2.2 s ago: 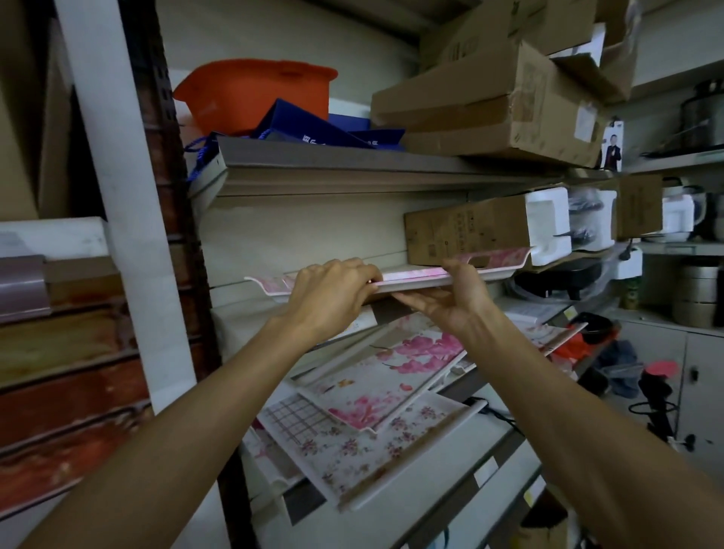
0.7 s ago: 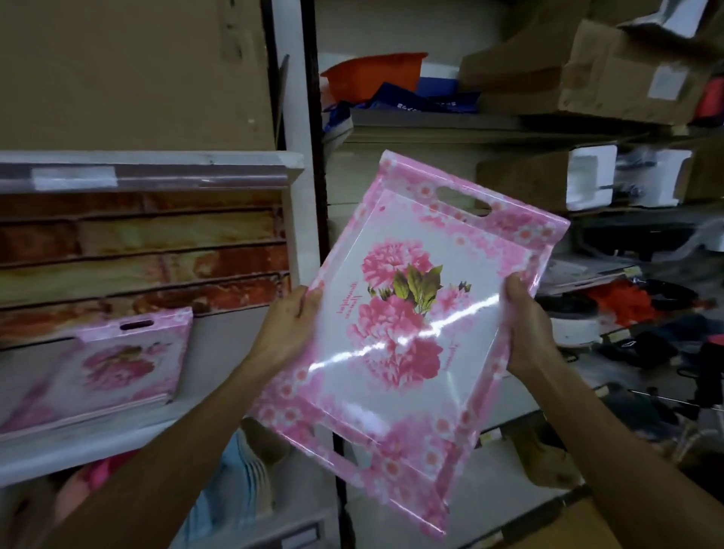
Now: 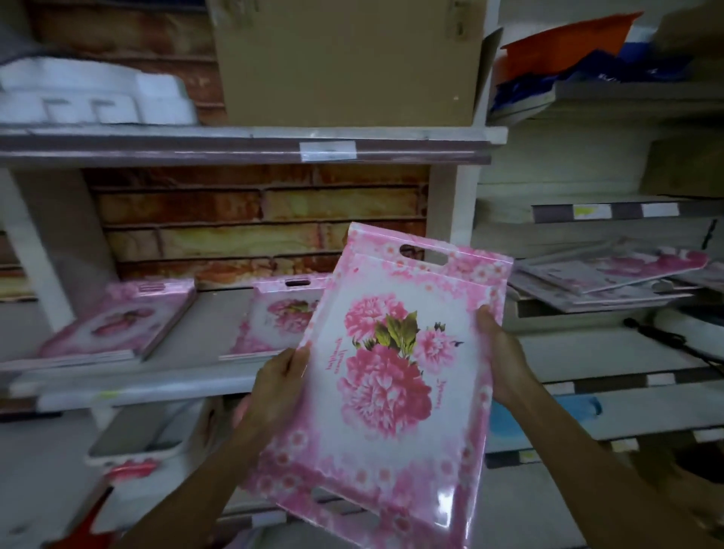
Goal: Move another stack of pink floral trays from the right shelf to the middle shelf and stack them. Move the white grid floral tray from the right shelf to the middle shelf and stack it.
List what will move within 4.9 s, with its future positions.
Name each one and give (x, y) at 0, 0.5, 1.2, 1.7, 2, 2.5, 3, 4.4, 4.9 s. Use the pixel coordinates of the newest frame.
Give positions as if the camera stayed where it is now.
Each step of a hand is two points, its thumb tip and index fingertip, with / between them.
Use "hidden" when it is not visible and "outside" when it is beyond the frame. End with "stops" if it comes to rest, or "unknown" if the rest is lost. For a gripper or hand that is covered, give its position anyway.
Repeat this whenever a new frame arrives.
pink peony tray stack: (385, 374) (314, 328) (302, 284) (291, 303) (293, 313) (292, 316) (303, 317) stops
left hand: (304, 347)/(311, 365) (243, 316)/(253, 341) (251, 296)/(250, 294) (242, 315)/(247, 313) (244, 323)/(246, 324) (245, 313)/(241, 308) (297, 281)/(304, 279) (610, 275)/(614, 274) (606, 286)/(604, 283)
right hand: (476, 308)/(456, 321) (382, 302)/(384, 298) (355, 280)/(351, 277) (342, 298)/(335, 299) (345, 309)/(342, 313) (342, 304)/(342, 309) (381, 264)/(376, 265) (694, 276)/(684, 280) (693, 259)/(685, 266)

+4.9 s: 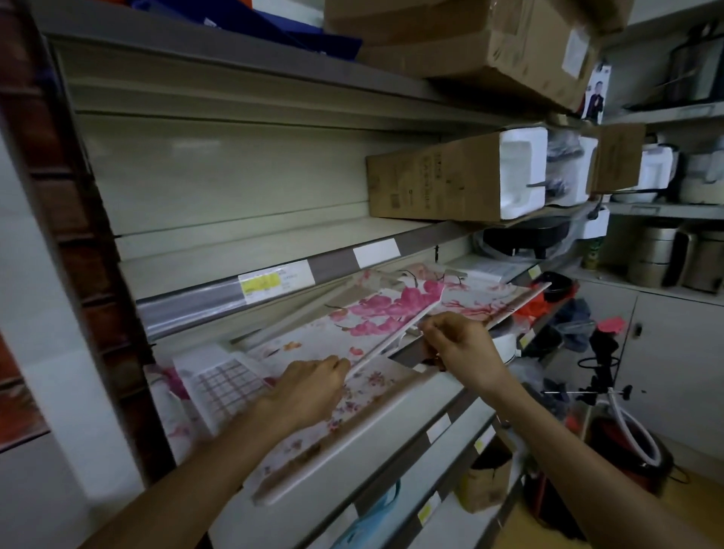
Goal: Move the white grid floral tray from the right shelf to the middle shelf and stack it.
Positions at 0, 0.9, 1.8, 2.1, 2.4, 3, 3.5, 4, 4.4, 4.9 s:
white tray with pink orchids: (345, 326) (368, 302) (422, 333) (492, 415) (525, 481) outside outside hidden hidden hidden
left hand: (343, 382)/(342, 373) (336, 333)/(341, 329) (444, 388)/(447, 381) (459, 426)/(460, 421) (411, 481)/(376, 441) outside unknown
right hand: (427, 324)/(421, 336) (393, 278)/(375, 295) (471, 314)/(456, 307) (590, 367)/(560, 370) outside/(667, 430) (644, 484)/(549, 488) outside unknown

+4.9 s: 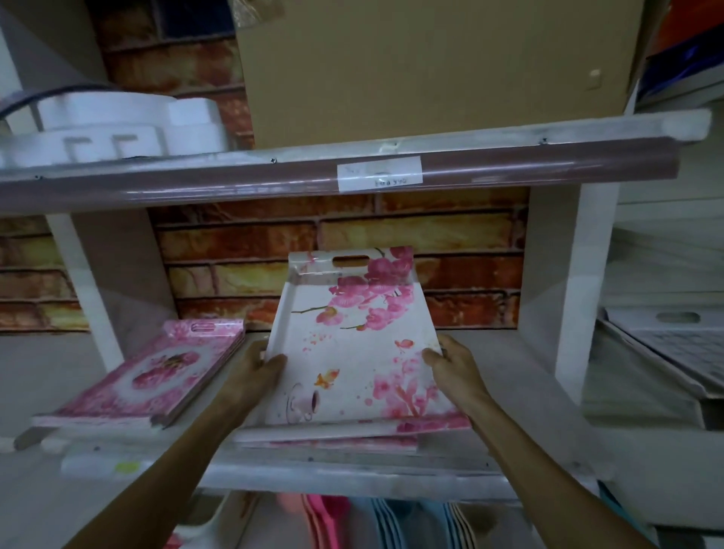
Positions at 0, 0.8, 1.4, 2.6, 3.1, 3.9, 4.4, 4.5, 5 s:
white tray with pink orchids: (351, 345) (348, 378) (345, 388) (448, 337) stops
white grid floral tray: (684, 345) (684, 345) (684, 345) (684, 345) (684, 345) outside (718, 366) (709, 370) (713, 403)
left hand: (282, 355)/(279, 343) (280, 375)/(283, 379) (276, 380)/(280, 386) (638, 422)/(656, 418) outside outside outside outside outside
right hand: (428, 353)/(419, 340) (407, 390)/(403, 388) (402, 395)/(399, 389) outside outside outside outside outside outside

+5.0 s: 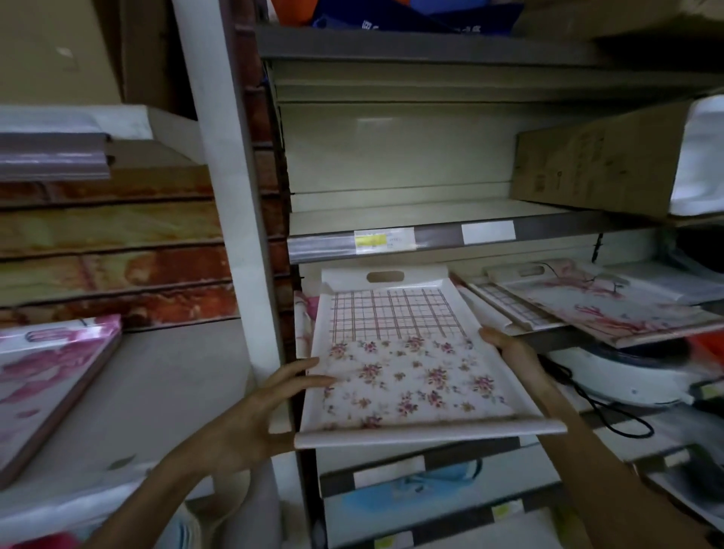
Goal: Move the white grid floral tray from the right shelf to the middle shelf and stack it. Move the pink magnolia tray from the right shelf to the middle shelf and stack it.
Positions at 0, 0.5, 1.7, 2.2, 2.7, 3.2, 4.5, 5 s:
white grid floral tray: (405, 357) (361, 405) outside outside outside outside (17, 403) (17, 403)
left hand: (312, 440)/(333, 382) (261, 405)/(281, 405) outside outside outside outside outside outside
right hand: (479, 332)/(465, 334) (442, 371)/(428, 360) outside outside outside (30, 361)/(24, 354) (40, 369)/(60, 366) (38, 335)/(31, 331)

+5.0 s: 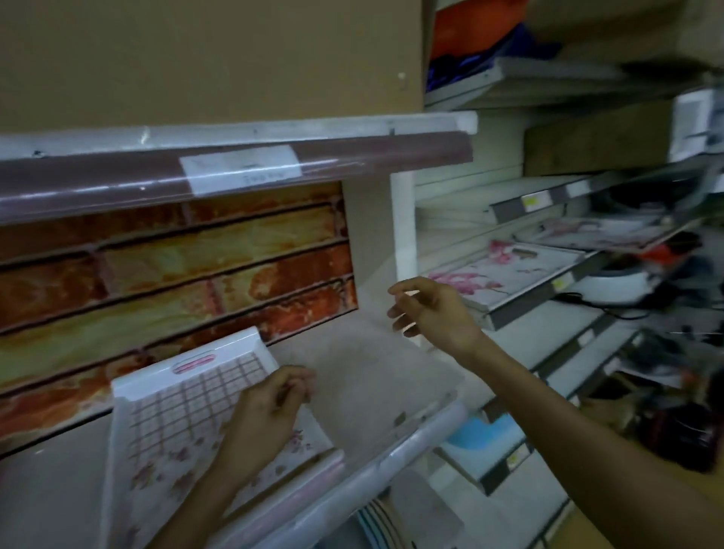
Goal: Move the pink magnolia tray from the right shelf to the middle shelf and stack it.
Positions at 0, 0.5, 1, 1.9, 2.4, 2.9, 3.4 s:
pink magnolia tray: (600, 234) (600, 234) (600, 234) (600, 234) (605, 232) (601, 244) (594, 269)
left hand: (299, 381)/(315, 375) (519, 336)/(539, 332) (628, 297)/(648, 293) (627, 239)/(627, 246) (641, 239)/(634, 230) (625, 247)/(627, 243) (639, 260)/(632, 260)
right hand: (401, 297)/(390, 296) (653, 273)/(635, 276) outside outside (711, 201)/(700, 203) (692, 194)/(686, 196) (656, 220)/(650, 228)

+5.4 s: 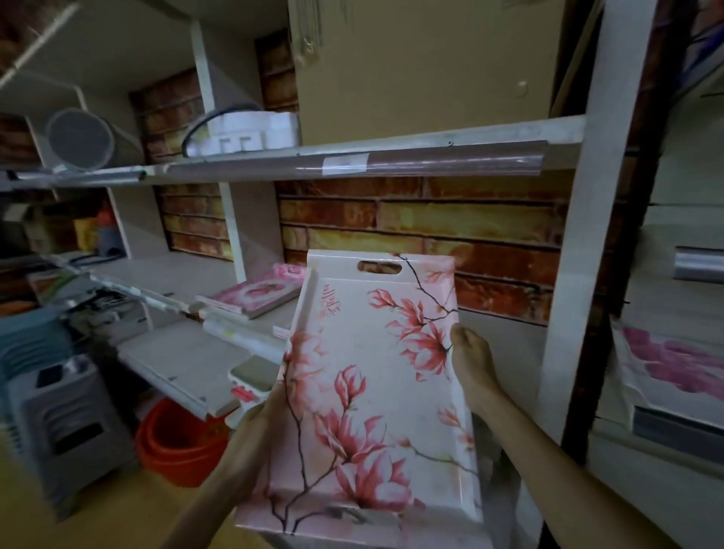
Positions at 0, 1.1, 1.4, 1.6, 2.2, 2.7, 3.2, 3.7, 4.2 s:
pink magnolia tray: (373, 391) (355, 291) (366, 296) (368, 306) (363, 321) (361, 326) (375, 322) stops
left hand: (288, 387)/(311, 393) (308, 270)/(314, 281) (316, 276)/(314, 292) (321, 288)/(318, 297) (317, 301)/(313, 312) (316, 303)/(314, 312) (351, 290)/(357, 293) (463, 331)/(473, 339) (596, 401)/(617, 399)
right hand: (455, 327)/(441, 337) (401, 282)/(405, 276) (408, 286)/(417, 286) (408, 297)/(412, 297) (404, 316)/(404, 320) (402, 318)/(402, 322) (430, 278)/(428, 278) (565, 303)/(555, 302) outside

